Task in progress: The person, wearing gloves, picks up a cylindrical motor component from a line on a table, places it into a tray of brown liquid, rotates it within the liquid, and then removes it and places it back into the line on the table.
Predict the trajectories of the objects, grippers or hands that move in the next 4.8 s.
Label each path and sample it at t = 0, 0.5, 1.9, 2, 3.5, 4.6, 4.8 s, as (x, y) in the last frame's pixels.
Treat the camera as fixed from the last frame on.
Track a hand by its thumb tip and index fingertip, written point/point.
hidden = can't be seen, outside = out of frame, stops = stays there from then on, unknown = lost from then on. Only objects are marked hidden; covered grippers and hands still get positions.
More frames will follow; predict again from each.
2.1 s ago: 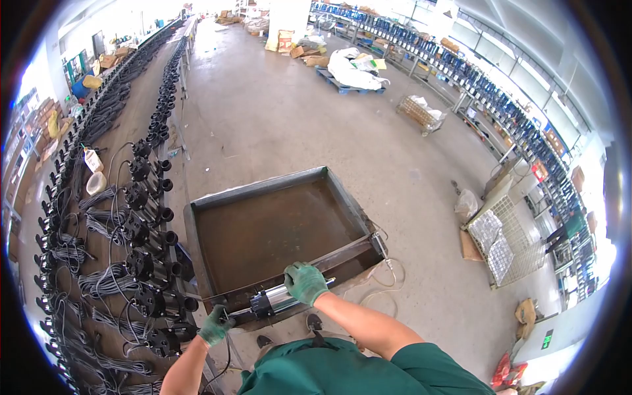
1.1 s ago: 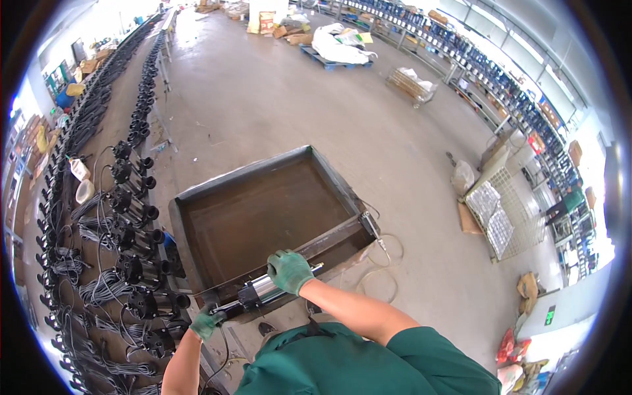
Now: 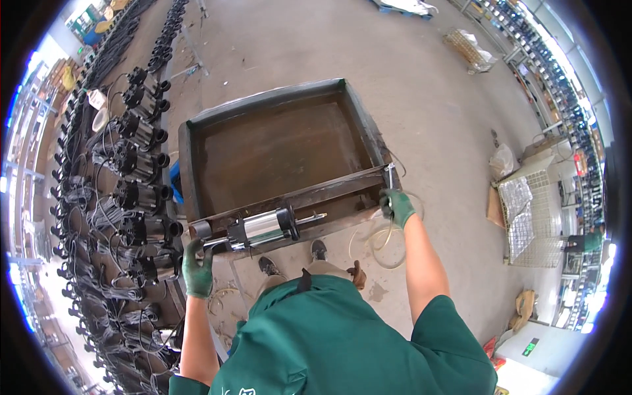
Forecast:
steel and black cylindrical pump motor: (264, 228) (264, 228) (277, 230) (278, 230) (279, 223) (304, 160) (300, 162)
air nozzle with clear hose: (392, 184) (266, 248) (213, 269) (214, 269) (397, 173) stops
metal rod fitting with air valve: (214, 242) (208, 241) (230, 243) (231, 243) (224, 236) (261, 170) (259, 175)
left hand: (209, 251)/(199, 238) (256, 224)/(249, 210) (202, 230)/(211, 239) (202, 230)/(211, 239) (215, 276)/(201, 273) (209, 215)/(206, 217) (220, 208)/(216, 215)
right hand: (387, 194)/(386, 197) (264, 254)/(260, 233) (277, 211)/(277, 208) (277, 211)/(277, 208) (407, 197)/(413, 193) (325, 143)/(326, 137) (314, 148)/(315, 141)

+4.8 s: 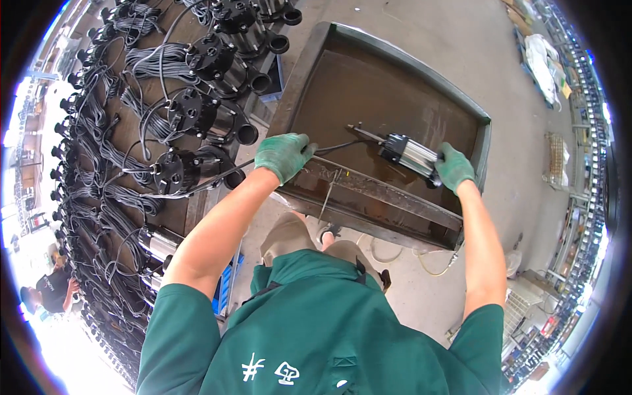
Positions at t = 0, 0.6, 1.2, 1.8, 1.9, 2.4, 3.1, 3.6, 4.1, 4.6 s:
steel and black cylindrical pump motor: (415, 158) (378, 149) (387, 146) (377, 147) (381, 144) stops
metal rod fitting with air valve: (365, 133) (329, 127) (347, 130) (340, 126) stops
left hand: (315, 147)/(301, 148) (256, 211)/(258, 199) (326, 138)/(320, 136) (318, 132)/(310, 134) (318, 131)/(309, 134) (316, 127)/(305, 131) stops
right hand: (439, 160)/(443, 154) (406, 152)/(409, 146) (410, 149)/(413, 137) (409, 151)/(413, 142) (420, 157)/(425, 151) (449, 183)/(450, 184) stops

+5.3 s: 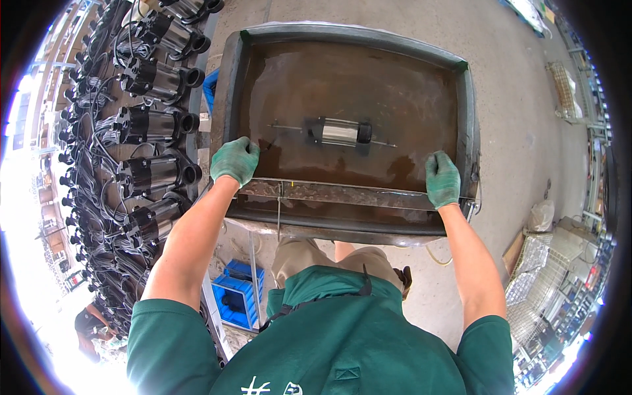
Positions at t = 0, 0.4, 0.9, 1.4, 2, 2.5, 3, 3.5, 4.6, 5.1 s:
steel and black cylindrical pump motor: (339, 132) (339, 132) (339, 132) (349, 134) (346, 138) (341, 143) (334, 146) (329, 145) (299, 162) (315, 205)
metal rod fitting with air valve: (287, 126) (287, 126) (287, 126) (286, 125) hidden hidden hidden hidden (220, 152) (240, 222)
metal rod plug fitting: (384, 143) (384, 143) (384, 143) (384, 144) (372, 147) (363, 157) (360, 159) (357, 162) (369, 189) (378, 214)
left hand: (254, 142)/(248, 149) (255, 142)/(249, 147) (254, 142)/(250, 144) (348, 130)/(345, 127) (344, 135)/(339, 131) (331, 142)/(328, 138) (327, 146)/(322, 143) (326, 148)/(323, 145) (355, 201)/(333, 200) (364, 235)/(350, 230)
right hand: (431, 156)/(434, 157) (432, 156)/(434, 156) (433, 155)/(436, 162) (427, 156)/(429, 166) (424, 154)/(424, 162) (423, 154)/(424, 161) (423, 154)/(424, 160) (425, 153)/(425, 160) (376, 199)/(381, 190) (378, 220)/(375, 211)

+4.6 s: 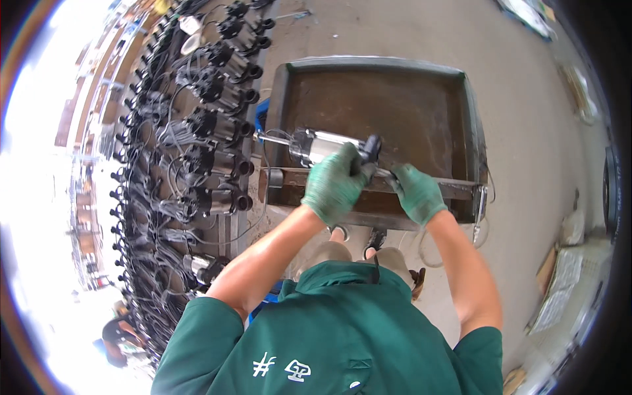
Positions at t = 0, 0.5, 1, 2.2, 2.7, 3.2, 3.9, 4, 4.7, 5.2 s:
steel and black cylindrical pump motor: (330, 151) (341, 202) (344, 204) (344, 205) (349, 205) (344, 206) (338, 203) (338, 203) (338, 203) (388, 205)
metal rod fitting with air valve: (273, 139) (282, 200) (292, 199) (291, 199) (295, 199) (290, 199) (276, 183) (278, 179) (275, 183) (275, 183)
metal rod plug fitting: (386, 175) (401, 209) (407, 211) (414, 215) (418, 216) (417, 215) (415, 210) (418, 213) (480, 206) hidden
left hand: (369, 169)/(353, 167) (383, 210)/(372, 206) (281, 191)/(283, 194) (284, 190)/(290, 186) (289, 194)/(292, 195) (287, 188)/(292, 191) (266, 173)/(269, 185) (266, 171)/(270, 184) (273, 210)/(266, 211) (303, 209)/(298, 200)
right hand: (392, 179)/(395, 173) (400, 212)/(398, 204) (405, 210)/(408, 219) (415, 211)/(409, 209) (407, 221)/(401, 213) (407, 206)/(401, 198) (411, 218)/(406, 211) (417, 217)/(414, 211) (476, 215)/(485, 216) (427, 205)/(430, 196)

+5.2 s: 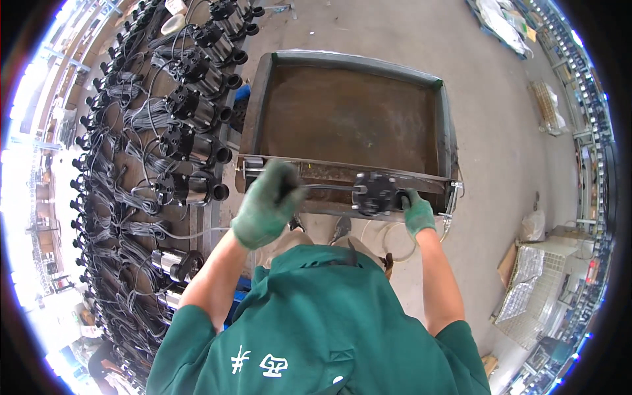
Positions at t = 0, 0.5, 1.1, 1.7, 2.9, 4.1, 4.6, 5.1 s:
steel and black cylindrical pump motor: (375, 195) (382, 195) (324, 193) (376, 191) (167, 230) (176, 227) stops
steel and black cylindrical pump motor: (188, 189) (188, 189) (188, 189) (188, 189) (188, 189) (206, 178) (323, 177) (327, 192)
left hand: (304, 194)/(301, 184) (331, 189)/(329, 177) (245, 180)/(241, 175) (312, 183)/(309, 168) (106, 221)/(104, 224) (199, 167)/(205, 175) (265, 148)/(280, 156) (274, 179)/(274, 194)
right hand: (404, 198)/(406, 190) (404, 199)/(403, 192) (356, 193)/(366, 183) (398, 188)/(400, 172) (176, 235)/(185, 226) (283, 195)/(281, 187) (380, 185)/(375, 164) (351, 181)/(358, 171)

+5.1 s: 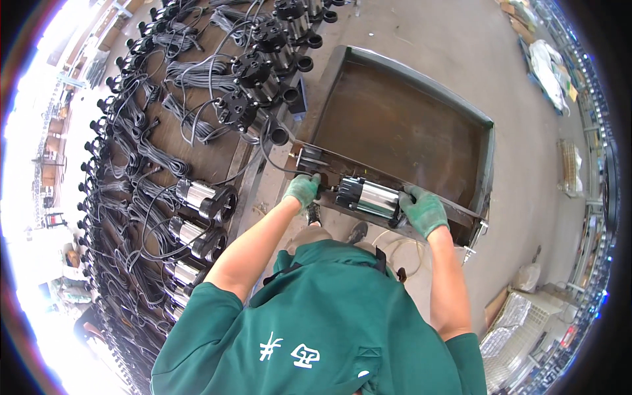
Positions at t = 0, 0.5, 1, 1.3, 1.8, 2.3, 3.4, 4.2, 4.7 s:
steel and black cylindrical pump motor: (373, 199) (365, 196) (362, 191) (362, 193) (362, 192) (361, 191) (364, 193) (366, 194) (371, 196)
metal rod plug fitting: hidden (471, 234) (469, 233) (471, 233) (409, 214) (408, 215) (409, 215) (404, 214) (410, 215)
left hand: (320, 173)/(315, 187) (347, 201)/(330, 179) (345, 198)/(327, 178) (346, 198)/(329, 179) (342, 198)/(326, 179) (343, 198)/(327, 179) (347, 200)/(330, 181) (349, 200)/(331, 180) (355, 202)/(330, 180)
right hand: (403, 196)/(409, 188) (454, 250)/(462, 253) (461, 239)/(462, 245) (457, 234)/(455, 238) (410, 219)/(409, 211) (414, 209)/(407, 207) (416, 207)/(406, 216) (415, 205)/(409, 206) (418, 216)/(417, 211)

